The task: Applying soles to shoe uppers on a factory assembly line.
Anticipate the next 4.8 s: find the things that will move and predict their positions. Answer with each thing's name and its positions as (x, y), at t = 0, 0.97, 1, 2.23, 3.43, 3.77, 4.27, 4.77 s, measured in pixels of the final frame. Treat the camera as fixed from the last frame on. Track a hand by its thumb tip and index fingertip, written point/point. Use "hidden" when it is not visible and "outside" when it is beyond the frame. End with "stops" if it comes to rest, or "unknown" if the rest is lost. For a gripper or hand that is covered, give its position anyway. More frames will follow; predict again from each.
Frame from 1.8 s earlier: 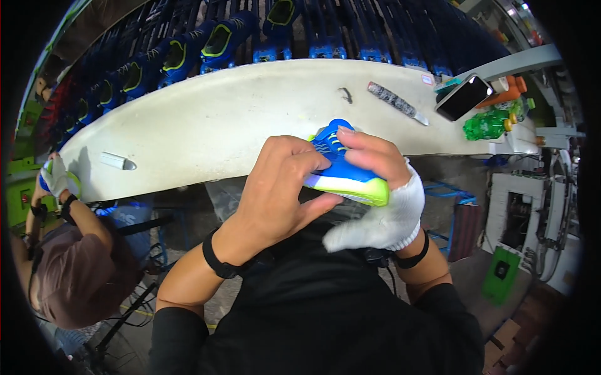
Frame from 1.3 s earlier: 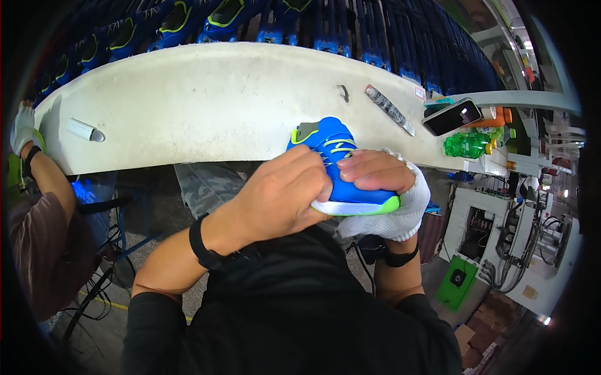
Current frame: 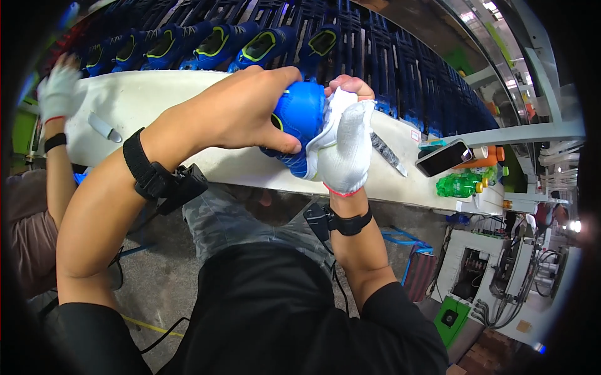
blue shoe upper: (299, 120) (269, 194) (269, 194) (427, 177) hidden hidden hidden hidden
white and green sole: (326, 127) (277, 215) (278, 215) (410, 196) hidden hidden hidden hidden
blue shoe upper: (319, 47) (319, 47) (319, 47) (286, 131) (344, 171) (349, 164) (365, 169) (358, 169)
white and green sole: hidden hidden hidden outside (364, 2) (382, 195) (369, 198) (357, 198)
left hand: (290, 149)/(294, 92) (272, 249)/(270, 176) (271, 247)/(269, 178) (267, 112)/(267, 116) (333, 189)/(354, 171) (336, 185)/(327, 169) (358, 212)/(343, 190) (347, 209)/(327, 191)
right hand: (359, 109)/(343, 86) (291, 207)/(304, 170) (293, 207)/(305, 172) (446, 223)/(468, 206) (370, 44)/(397, 34) (393, 210)/(385, 188) (350, 214)/(369, 201) (336, 211)/(359, 196)

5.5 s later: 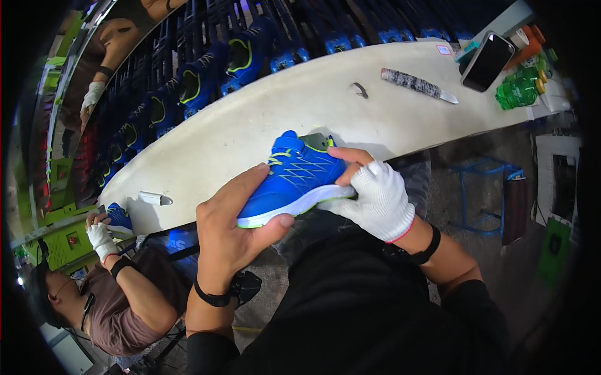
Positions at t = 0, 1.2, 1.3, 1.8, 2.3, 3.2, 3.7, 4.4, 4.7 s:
blue shoe upper: (293, 173) (362, 166) (357, 167) (345, 189) (334, 179) (265, 109) (355, 95) (279, 190) (287, 193)
white and green sole: (299, 204) (371, 214) (366, 223) (332, 252) (344, 219) (299, 84) (376, 81) (291, 222) (305, 229)
left hand: (301, 225)/(266, 173) (377, 211)/(351, 199) (372, 221)/(350, 213) (356, 242)/(334, 228) (307, 197)/(295, 163) (272, 129)/(241, 77) (354, 131)/(326, 76) (293, 238)/(260, 187) (313, 244)/(252, 168)
right hand: (328, 205)/(340, 182) (358, 239)/(387, 167) (353, 246)/(384, 176) (354, 269)/(360, 228) (465, 160)/(415, 138) (312, 45)/(284, 33) (401, 50)/(344, 30) (321, 199)/(315, 159) (338, 207)/(336, 148)

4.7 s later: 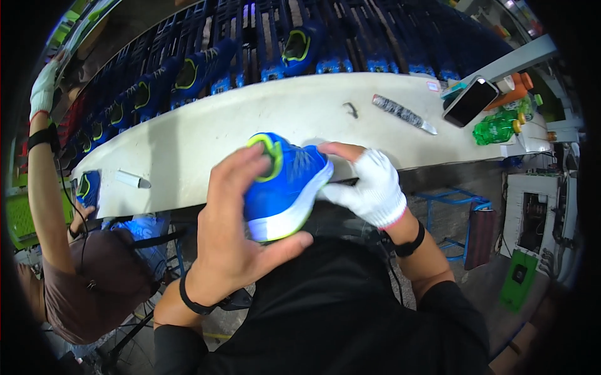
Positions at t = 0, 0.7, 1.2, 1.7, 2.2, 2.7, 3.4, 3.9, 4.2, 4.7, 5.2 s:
blue shoe upper: (282, 180) (528, 28) hidden hidden hidden hidden hidden hidden hidden hidden hidden
white and green sole: (296, 214) (501, 54) hidden hidden hidden hidden hidden hidden hidden hidden hidden
blue shoe upper: (300, 47) (316, 44) (271, 133) (309, 139) (298, 155) (308, 164) (269, 167) (261, 180) (289, 173) (326, 168) (313, 172)
white and green sole: hidden hidden hidden outside (325, 204) (310, 204) (267, 203) (264, 208) (285, 221) (327, 210) (314, 221)
left hand: (300, 230)/(261, 147) (299, 50)/(291, 56) (236, 124)/(240, 127) (321, 158)/(325, 121) (296, 198)/(282, 181) (317, 223)/(282, 202) (283, 231)/(251, 133) (261, 225)/(238, 172) (284, 221)/(278, 173) (335, 215)/(317, 201) (323, 226)/(310, 222)

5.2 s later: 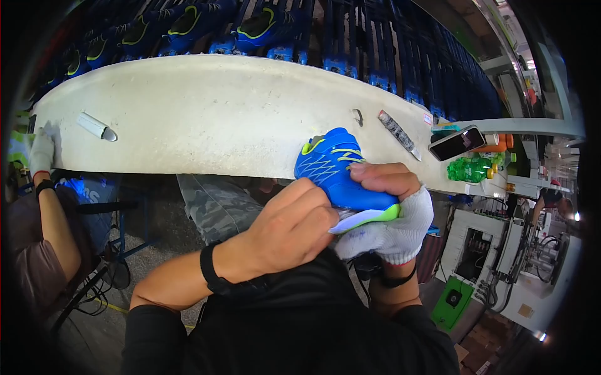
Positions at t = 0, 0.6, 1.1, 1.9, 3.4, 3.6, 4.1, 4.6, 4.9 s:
blue shoe upper: (338, 171) (313, 175) (283, 106) (377, 177) (379, 148) (499, 114) hidden hidden hidden
white and green sole: (364, 218) (338, 214) (347, 111) hidden (389, 182) (494, 165) hidden hidden hidden
blue shoe upper: (266, 26) (266, 26) (266, 26) (266, 26) (315, 28) (318, 39) (265, 133) (273, 108) (358, 173)
left hand: (327, 224)/(326, 218) (272, 189)/(292, 148) (276, 145)/(278, 74) (351, 178)/(368, 136) (302, 31)/(282, 26) (294, 29)/(279, 34) (226, 117)/(220, 120) (310, 158)/(323, 141) (346, 175)/(375, 153)
right hand: (331, 240)/(371, 179) (400, 162)/(384, 146) (369, 91)/(355, 62) (395, 130)/(383, 93) (382, 198)/(426, 134) (501, 194)/(546, 161) unknown

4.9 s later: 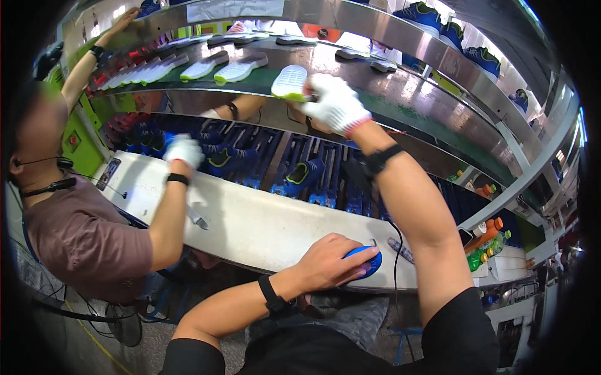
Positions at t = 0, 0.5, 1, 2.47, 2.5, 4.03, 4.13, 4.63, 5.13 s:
blue shoe upper: (362, 262) (363, 253) (368, 261) (326, 268) (325, 268) (361, 269) (362, 269) (345, 266) (343, 231)
white and green sole: (291, 84) (390, 279) (363, 288) (319, 290) (318, 290) (365, 301) (368, 302) (349, 288) (369, 233)
left hand: (359, 272)/(374, 253) (351, 281)/(347, 265) (358, 299)/(343, 282) (313, 300)/(307, 261) (311, 299)/(306, 261) (355, 309)/(346, 291) (357, 312)/(348, 286) (313, 288)/(327, 263) (333, 257)/(327, 218)
right hand: (298, 109)/(308, 94) (402, 283)/(401, 272) (354, 304)/(374, 290) (328, 310)/(339, 298) (329, 309)/(340, 298) (359, 322)/(373, 288) (359, 319)/(374, 289) (393, 258)/(376, 258) (390, 221)/(386, 211)

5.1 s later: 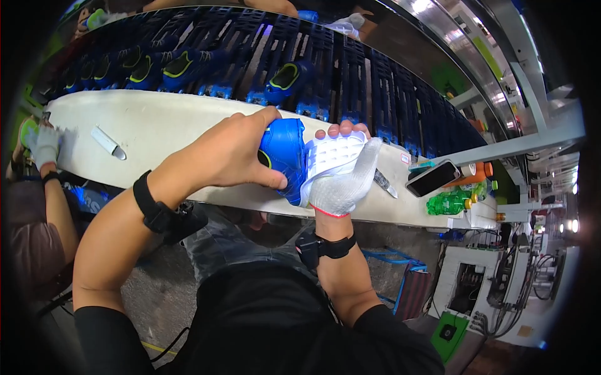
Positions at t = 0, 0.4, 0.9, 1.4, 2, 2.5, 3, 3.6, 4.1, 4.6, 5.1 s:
blue shoe upper: (285, 155) (326, 161) (322, 200) (282, 199) (538, 132) hidden hidden hidden hidden hidden hidden
white and green sole: (331, 157) (348, 153) (333, 223) (277, 232) (508, 157) hidden hidden hidden hidden hidden hidden
blue shoe upper: (289, 80) (289, 80) (289, 80) (289, 80) (312, 91) (271, 166) (295, 166) (325, 189) (319, 193) (287, 194) (270, 204)
white and green sole: hidden hidden hidden hidden outside outside outside (330, 234) (317, 226) (278, 225) (269, 233)
left hand: (278, 185)/(273, 129) (326, 191)/(314, 139) (292, 231)/(329, 162) (300, 249)/(286, 173) (297, 85)/(284, 87) (237, 151)/(234, 146) (332, 188)/(362, 169) (306, 228)/(300, 205) (308, 241)/(282, 221) (282, 246)/(279, 171) (255, 246)/(260, 200)
right hand: (363, 141)/(358, 126) (366, 135)/(342, 121) (320, 253)/(350, 183) (292, 241)/(319, 196) (523, 210)/(561, 229) outside outside (342, 243)/(341, 223) (303, 240)/(334, 232) (262, 240)/(286, 224) (280, 231)/(297, 217)

